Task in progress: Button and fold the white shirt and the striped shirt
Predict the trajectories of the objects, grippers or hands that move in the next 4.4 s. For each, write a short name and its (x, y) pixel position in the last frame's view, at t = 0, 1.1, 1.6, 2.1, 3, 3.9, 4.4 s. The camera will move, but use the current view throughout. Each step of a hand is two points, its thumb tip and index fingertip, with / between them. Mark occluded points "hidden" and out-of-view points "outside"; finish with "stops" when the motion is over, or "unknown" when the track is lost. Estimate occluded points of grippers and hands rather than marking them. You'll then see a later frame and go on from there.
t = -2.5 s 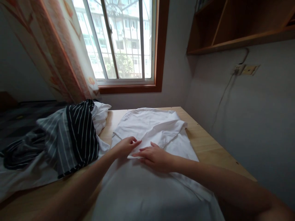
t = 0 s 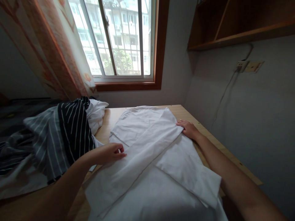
left hand: (126, 156)/(121, 158) (126, 150)/(120, 156) (111, 174)/(115, 159) unknown
right hand: (182, 129)/(175, 124) (166, 150)/(156, 150) (161, 154)/(155, 157) (158, 156)/(153, 157) (172, 134)/(168, 134) (184, 125)/(180, 125) (175, 127)/(171, 126)

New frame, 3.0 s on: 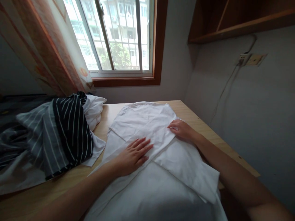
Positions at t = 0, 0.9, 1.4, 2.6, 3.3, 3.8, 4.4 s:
left hand: (148, 158)/(153, 146) (149, 158)/(153, 145) (149, 158)/(153, 145) (148, 160)/(154, 146) (148, 161)/(154, 146) (149, 160)/(154, 147) (131, 139)/(130, 137)
right hand: (171, 129)/(167, 130) (183, 121)/(180, 120) (174, 122)/(170, 121) (160, 119)/(161, 114) (163, 109)/(167, 106) (151, 120)/(151, 115) (147, 129)/(144, 125)

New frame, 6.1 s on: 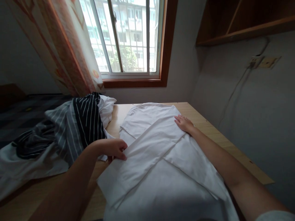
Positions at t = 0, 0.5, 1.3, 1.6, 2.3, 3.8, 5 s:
white shirt: (159, 148) (160, 147) (159, 147) (159, 147) (157, 147) (158, 147) (156, 141)
left hand: (125, 162)/(124, 159) (128, 159)/(122, 157) (156, 143)/(159, 137) (166, 150)/(166, 136) unknown

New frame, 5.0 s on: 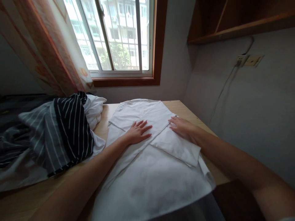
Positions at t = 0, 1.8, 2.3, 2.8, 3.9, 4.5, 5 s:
white shirt: (147, 141) (147, 140) (146, 141) hidden (150, 148) (150, 148) (150, 143)
right hand: (170, 127)/(168, 121) (156, 137)/(154, 131) (156, 137)/(154, 131) unknown

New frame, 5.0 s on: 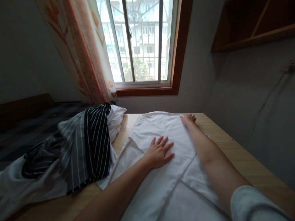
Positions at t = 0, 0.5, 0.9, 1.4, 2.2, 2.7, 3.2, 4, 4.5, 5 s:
right hand: (181, 116)/(184, 117) (179, 114)/(179, 112) (174, 105)/(174, 108) (203, 152)/(194, 152) (202, 156)/(193, 153) (204, 157)/(195, 155) (232, 146)/(223, 141) (207, 136)/(206, 133) (205, 131)/(201, 125) (204, 132)/(200, 130)

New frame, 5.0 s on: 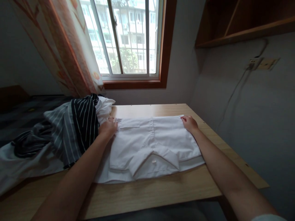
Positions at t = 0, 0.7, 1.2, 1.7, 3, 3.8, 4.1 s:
left hand: (117, 122)/(113, 121) (118, 133)/(110, 133) (116, 138)/(109, 140) (119, 131)/(118, 125) (155, 128)/(154, 122) (146, 122)/(142, 118) (142, 120)/(138, 117)

